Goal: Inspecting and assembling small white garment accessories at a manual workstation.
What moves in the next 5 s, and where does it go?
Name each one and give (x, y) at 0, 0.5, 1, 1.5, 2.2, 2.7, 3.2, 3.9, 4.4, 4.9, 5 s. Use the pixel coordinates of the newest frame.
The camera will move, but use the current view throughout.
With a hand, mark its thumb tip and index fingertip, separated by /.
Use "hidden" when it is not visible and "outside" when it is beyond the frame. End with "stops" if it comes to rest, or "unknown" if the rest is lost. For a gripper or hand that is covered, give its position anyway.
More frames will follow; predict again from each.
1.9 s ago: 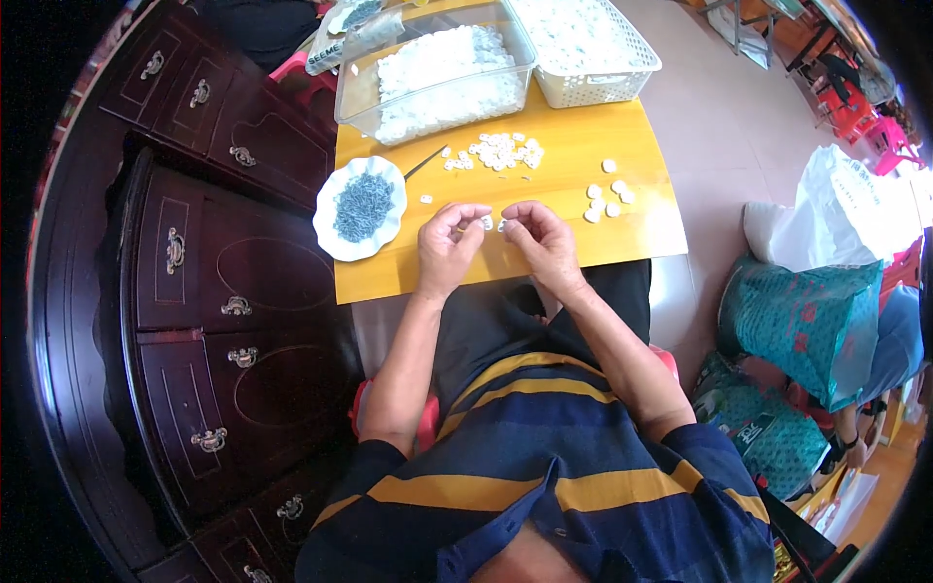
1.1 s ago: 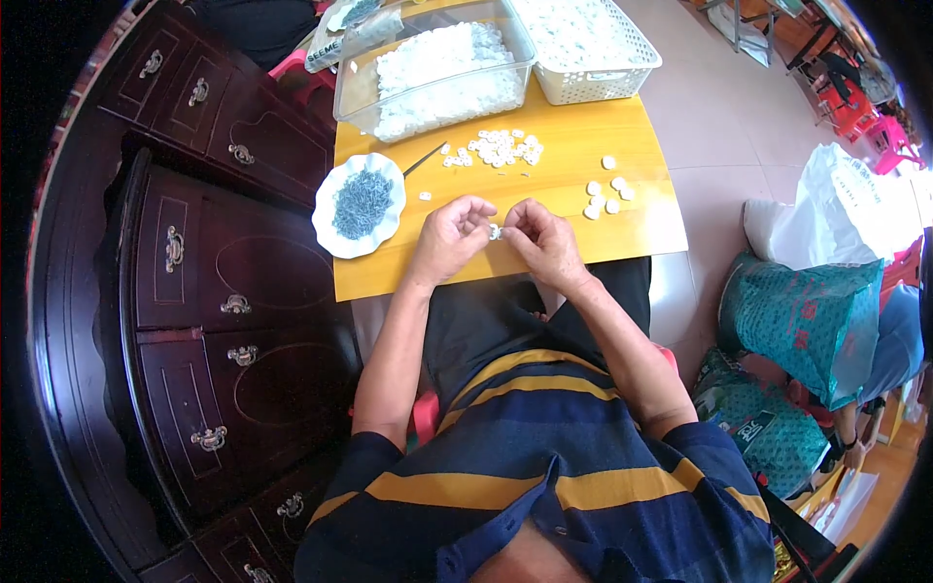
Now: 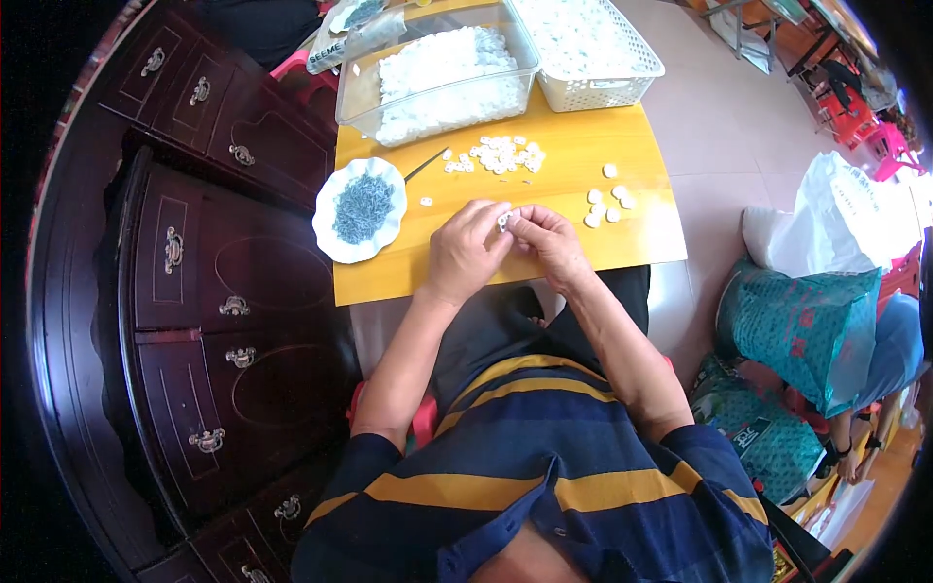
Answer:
small white round fastener: (504, 220) (504, 223) (507, 224) (519, 227) (564, 227) (601, 211) (635, 198) stops
left hand: (507, 232)/(507, 206) (508, 233)/(506, 208) (507, 233)/(508, 212) (520, 232)/(520, 218) (502, 234)/(498, 214) (476, 212)/(467, 179) (495, 190)/(499, 171) (496, 221)/(489, 223) (556, 282)/(556, 276) (497, 176)/(491, 170) (499, 172)/(493, 166)
right hand: (510, 216)/(506, 222) (516, 217)/(507, 224) (517, 217)/(509, 228) (528, 223)/(521, 231) (575, 225)/(573, 230) (627, 209)/(632, 212) (639, 211)/(640, 210) (567, 255)/(568, 253) (569, 276)/(563, 275) stops

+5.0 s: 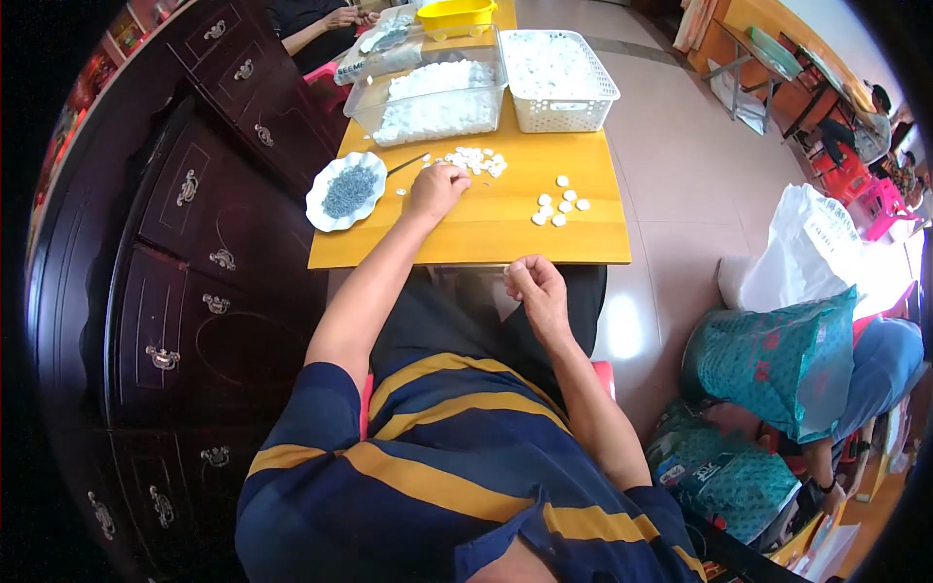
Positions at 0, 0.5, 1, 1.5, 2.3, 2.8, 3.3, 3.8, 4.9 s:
small white plastic insert: (401, 191) (401, 191) hidden hidden hidden hidden hidden hidden (484, 272)
left hand: (469, 181)/(465, 176) (447, 193)/(446, 188) (404, 209)/(403, 193) (467, 259)/(477, 238) (458, 261)/(459, 253) (460, 247)/(460, 240) (479, 273)/(481, 269) (488, 265)/(491, 264) (479, 259)/(485, 259)
right hand: (516, 266)/(512, 273) (519, 261)/(518, 267) (516, 263)/(509, 274) (506, 265)/(508, 270) (481, 231)/(492, 231) (478, 244)/(489, 242) (484, 278)/(493, 274) (494, 270)/(495, 277) (491, 271)/(493, 277)

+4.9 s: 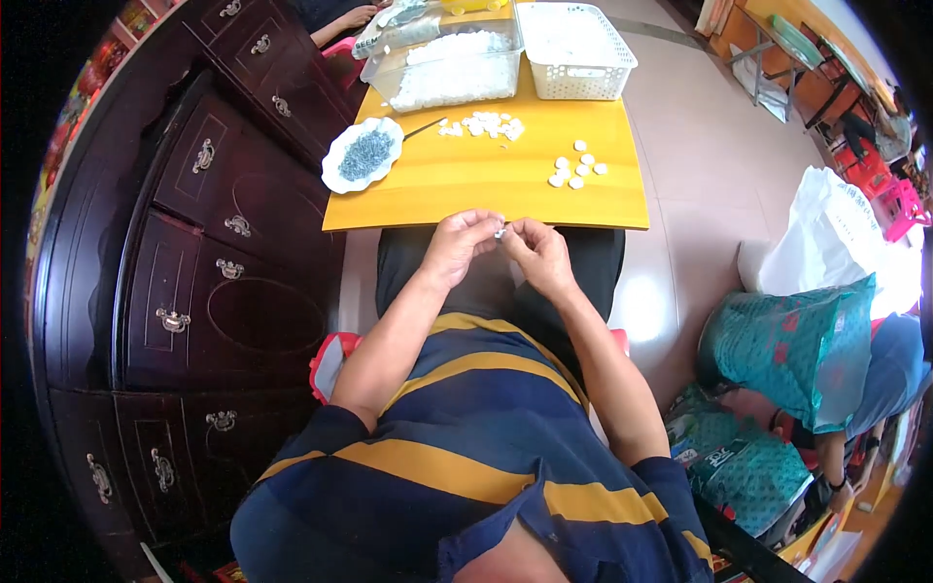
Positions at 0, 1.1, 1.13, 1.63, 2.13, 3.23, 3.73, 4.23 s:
small white plastic cap: (500, 232) hidden hidden hidden hidden hidden (517, 210) hidden
small white plastic insert: (499, 233) hidden hidden hidden hidden hidden (514, 212) (510, 220)
right hand: (506, 232)/(509, 238) (507, 236)/(514, 239) (507, 235)/(513, 238) (513, 229)/(515, 236) (514, 229)/(516, 235) (517, 224)/(519, 232) (524, 211)/(521, 216) (524, 221)/(523, 215)

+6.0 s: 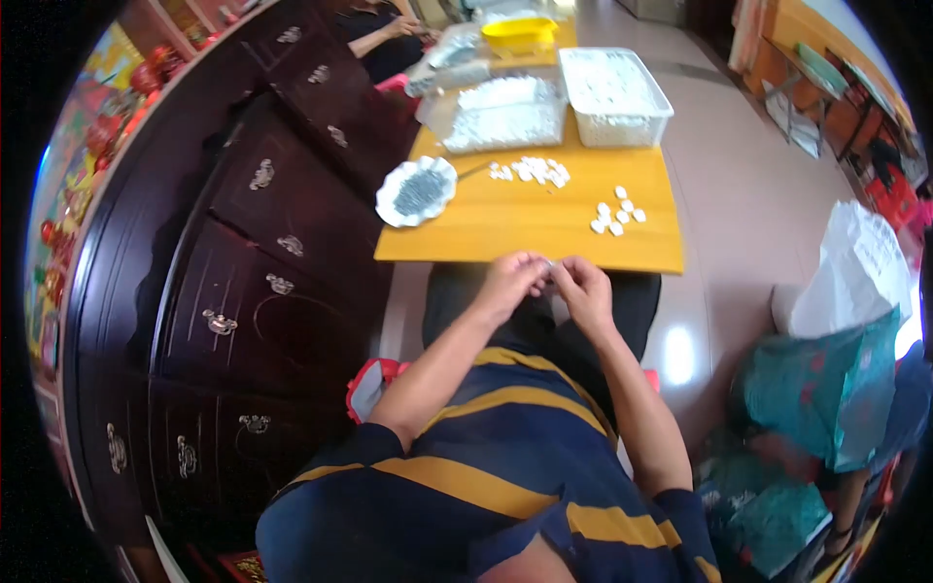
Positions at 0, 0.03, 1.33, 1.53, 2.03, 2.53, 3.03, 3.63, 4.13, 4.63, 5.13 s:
small white plastic insert: hidden hidden hidden hidden hidden (536, 252) (545, 265) (549, 272) (548, 272) (548, 270) (551, 265)
left hand: (546, 268)/(553, 272) (543, 264)/(550, 269) (544, 268)/(548, 272) (544, 264)/(548, 268) (544, 265)/(548, 269) (529, 252)/(533, 257) (538, 262)/(539, 268) (544, 269)/(544, 274) (540, 272)/(542, 276) (544, 267)/(544, 275) (549, 271)/(552, 256)
right hand: (560, 275)/(559, 282) (558, 271)/(557, 278) (558, 268)/(556, 272) (560, 267)/(557, 269) (558, 267)/(555, 270) (571, 258)/(567, 267) (568, 259)/(564, 253) (573, 261)/(565, 260) (565, 264)/(561, 257) stops

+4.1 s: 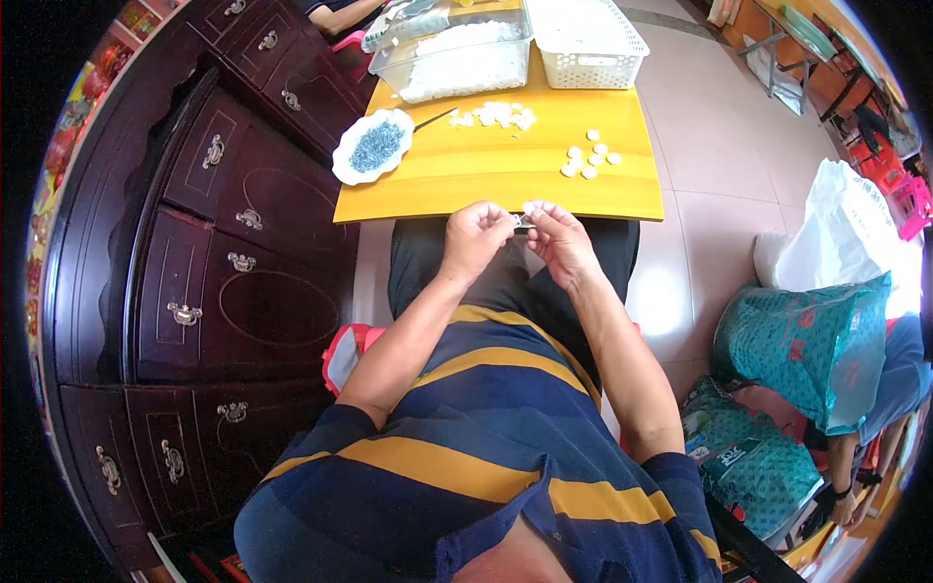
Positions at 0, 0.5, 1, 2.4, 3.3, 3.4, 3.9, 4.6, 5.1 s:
small white plastic cap: (528, 208) (520, 212) (518, 211) (525, 214) (560, 152) stops
small white plastic insert: (516, 220) (516, 218) (518, 212) (525, 214) (560, 152) stops
left hand: (508, 220)/(510, 225) (511, 215)/(512, 223) (517, 219)/(519, 203) (525, 214)/(527, 203) (510, 143)/(508, 131) (513, 140)/(511, 131) (517, 151)/(513, 153) (531, 213)/(530, 210) (521, 196)/(520, 203)
right hand: (534, 211)/(530, 204) (526, 213)/(525, 208) (527, 212)/(526, 209) (531, 216)/(534, 215) (532, 223)/(534, 224) (532, 223)/(535, 223) (535, 216)/(537, 220) (543, 211)/(534, 226) (540, 201)/(544, 207)

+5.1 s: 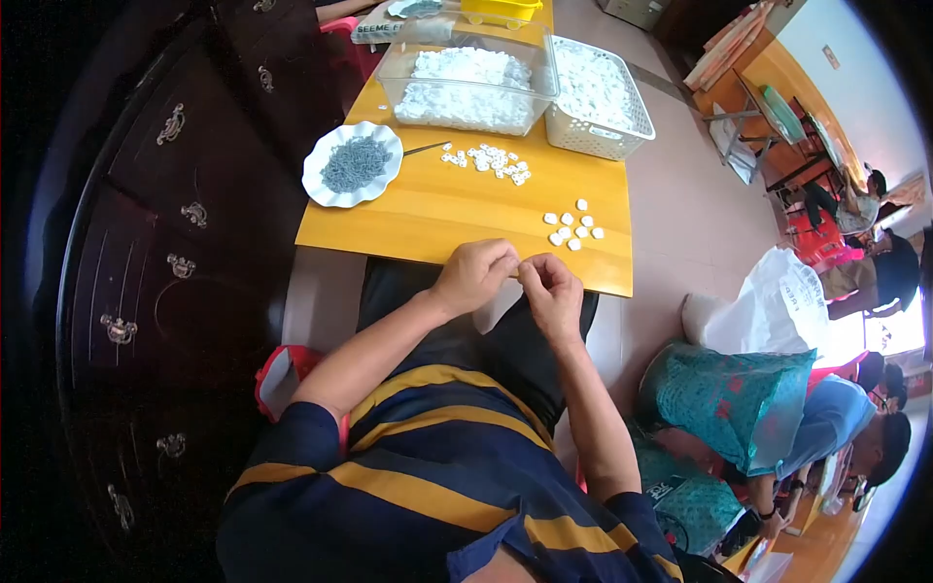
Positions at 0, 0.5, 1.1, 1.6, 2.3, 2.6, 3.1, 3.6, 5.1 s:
left hand: (514, 260)/(510, 265) (493, 245)/(488, 250) (481, 238)/(477, 244) (468, 229)/(467, 238) (475, 232)/(476, 236) (474, 232)/(476, 236) (471, 231)/(471, 235) (482, 239)/(482, 240) (476, 230)/(475, 232)
right hand: (528, 265)/(528, 269) (506, 258)/(504, 263) (491, 252)/(493, 254) (503, 236)/(505, 236) (506, 190)/(508, 181) (494, 210)/(496, 207) (487, 236)/(489, 233) stops

